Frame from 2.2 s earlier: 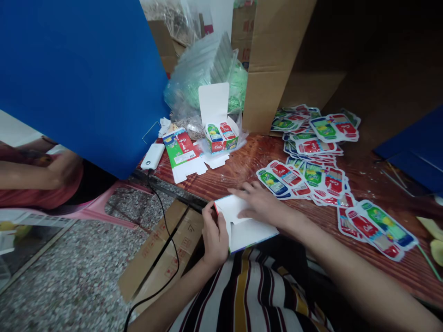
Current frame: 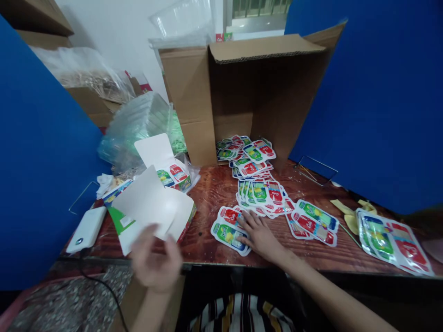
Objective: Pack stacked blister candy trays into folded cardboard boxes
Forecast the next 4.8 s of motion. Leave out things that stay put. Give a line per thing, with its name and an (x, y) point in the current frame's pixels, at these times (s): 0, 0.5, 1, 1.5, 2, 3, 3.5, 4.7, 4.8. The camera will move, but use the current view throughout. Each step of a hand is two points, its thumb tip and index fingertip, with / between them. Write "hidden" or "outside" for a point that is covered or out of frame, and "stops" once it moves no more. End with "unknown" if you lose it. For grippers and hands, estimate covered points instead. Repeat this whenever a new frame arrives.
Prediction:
stack of red and green candy pouches: (233, 230) (233, 233) (234, 233) (241, 227) (228, 230) (231, 236) (228, 232) (223, 232) (223, 232)
left hand: (174, 234)/(148, 226) (221, 236)/(214, 230) (221, 222)/(216, 214) (230, 224)/(227, 218) (224, 224)/(221, 221) (227, 230)/(223, 230) (223, 228)/(221, 226) stops
right hand: (239, 238)/(237, 221) (247, 228)/(248, 221) (247, 222)/(249, 218) (255, 213)/(253, 207) (256, 206)/(260, 191) (261, 206)/(256, 199) (276, 201)/(268, 189) (260, 193)/(257, 190) (263, 189)/(260, 187)

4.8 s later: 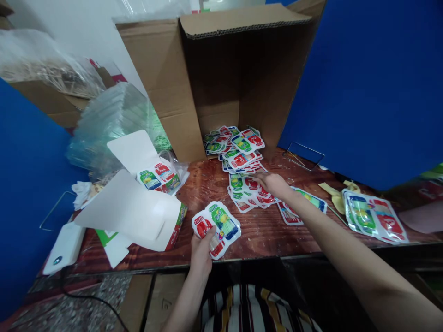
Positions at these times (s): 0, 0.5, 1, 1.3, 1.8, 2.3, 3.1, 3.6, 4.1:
stack of red and green candy pouches: (216, 230) (216, 230) (215, 229) (215, 228) (237, 237) (225, 232) stops
red and green twin candy pouch: hidden hidden (248, 187) (245, 182) (233, 235) (220, 234) stops
left hand: (217, 227)/(210, 223) (217, 227)/(211, 223) (215, 228)/(209, 224) (215, 226)/(209, 221) (208, 214)/(227, 220) (221, 231)/(217, 227) stops
right hand: (253, 180)/(251, 178) (245, 191)/(246, 182) (247, 187)/(241, 187) (258, 174)/(260, 179) (223, 215)/(224, 219) (246, 197)/(248, 184) (270, 191)/(259, 181) (260, 202)/(257, 189) (266, 198)/(254, 185)

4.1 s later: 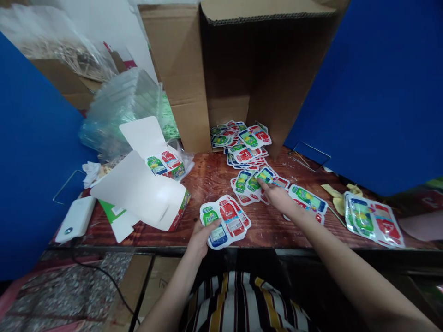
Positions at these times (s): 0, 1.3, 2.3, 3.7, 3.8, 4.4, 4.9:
stack of red and green candy pouches: (226, 221) (224, 222) (231, 225) (234, 220) (235, 219) (227, 212) (227, 212)
fanned bunch of red and green candy pouches: (256, 184) (252, 182) (263, 183) (234, 210) (235, 210) hidden hidden
red and green twin candy pouch: hidden (255, 178) (255, 178) (233, 205) (234, 203) (237, 190) (229, 204)
left hand: (223, 220)/(219, 215) (222, 220)/(218, 214) (225, 226)/(218, 217) (216, 197)/(226, 198) (213, 198)/(220, 200) (235, 215)/(226, 203) (227, 212)/(227, 213)
right hand: (268, 193)/(258, 180) (259, 197)/(243, 188) (253, 197)/(245, 189) (236, 197)/(229, 192) (237, 193)/(234, 189) (247, 181)/(247, 178) (249, 195)/(247, 183)

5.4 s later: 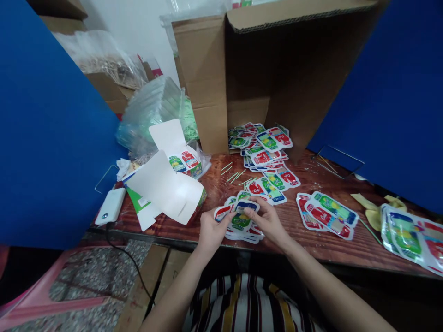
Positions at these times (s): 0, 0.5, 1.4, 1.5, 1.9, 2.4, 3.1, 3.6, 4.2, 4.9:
red and green twin candy pouch: (236, 216) (231, 224) (220, 221) (221, 222) (222, 221) (221, 223) (217, 226) (216, 227) (211, 226) (203, 225)
bunch of thin green candy sticks: (235, 176) (235, 176) (234, 177) (233, 178) (230, 180) (229, 176) (218, 193) (218, 193) (221, 184) (207, 190)
left hand: (235, 213)/(234, 211) (236, 219)/(233, 215) (228, 218)/(226, 214) (228, 218)/(226, 214) (227, 218)/(226, 218) (225, 218)/(224, 216) (222, 221)/(221, 221) (221, 224)/(220, 223) (216, 223)/(215, 220) (207, 221)/(206, 217)
right hand: (245, 209)/(244, 203) (242, 214)/(238, 208) (251, 180)/(245, 180) (249, 178)/(243, 177) (239, 176)/(237, 179) (236, 177)/(233, 175) (226, 197)/(222, 195) (226, 196)/(223, 194) (219, 185)/(225, 190) (206, 197)/(202, 199)

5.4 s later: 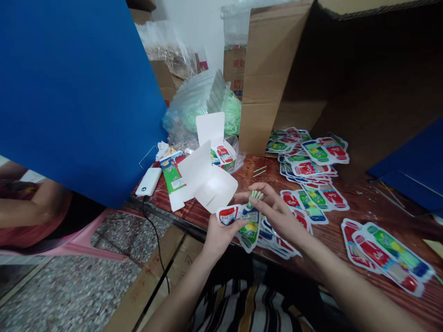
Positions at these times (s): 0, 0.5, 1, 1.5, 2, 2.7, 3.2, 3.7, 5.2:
red and green twin candy pouch: (239, 222) (244, 229) (248, 229) (251, 230) (250, 229) (253, 221) (254, 226) (256, 229) (253, 225)
pair of thin green candy sticks: (260, 171) (260, 171) (260, 171) (255, 170) (256, 171) (283, 181) (274, 203) hidden hidden
left hand: (248, 220)/(243, 211) (251, 228)/(249, 223) (255, 228)/(252, 222) (258, 228)/(256, 224) (258, 228)/(254, 222) (262, 222)/(256, 215) (264, 226)/(258, 216) (262, 226)/(256, 215) (249, 227)/(246, 218)
right hand: (253, 197)/(249, 191) (276, 185)/(274, 182) (280, 199)/(274, 195) (257, 175)/(252, 170) (261, 177)/(253, 170) (293, 177)/(285, 177) (277, 207)/(269, 208) (268, 227)/(262, 199) (261, 222)/(261, 218)

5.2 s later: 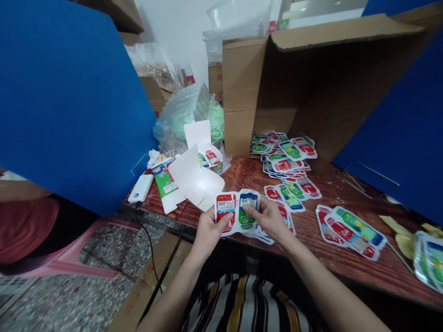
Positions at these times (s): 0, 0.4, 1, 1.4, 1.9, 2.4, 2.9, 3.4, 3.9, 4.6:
red and green twin candy pouch: (237, 212) (261, 218) (272, 236) (268, 239) (417, 242) (426, 239) (435, 235) (306, 236) (302, 240) (304, 243)
left hand: (233, 214)/(232, 208) (253, 224)/(251, 217) (257, 234)/(260, 224) (255, 236)/(259, 227) (270, 230)/(261, 213) (250, 217)/(244, 212) (302, 241)/(292, 219) (303, 235)/(299, 229) (306, 238)/(299, 232) (308, 243)/(302, 239)
right hand: (243, 208)/(244, 206) (269, 223)/(266, 219) (292, 236)/(287, 232) (292, 249)/(282, 238) (433, 252)/(430, 247) unknown

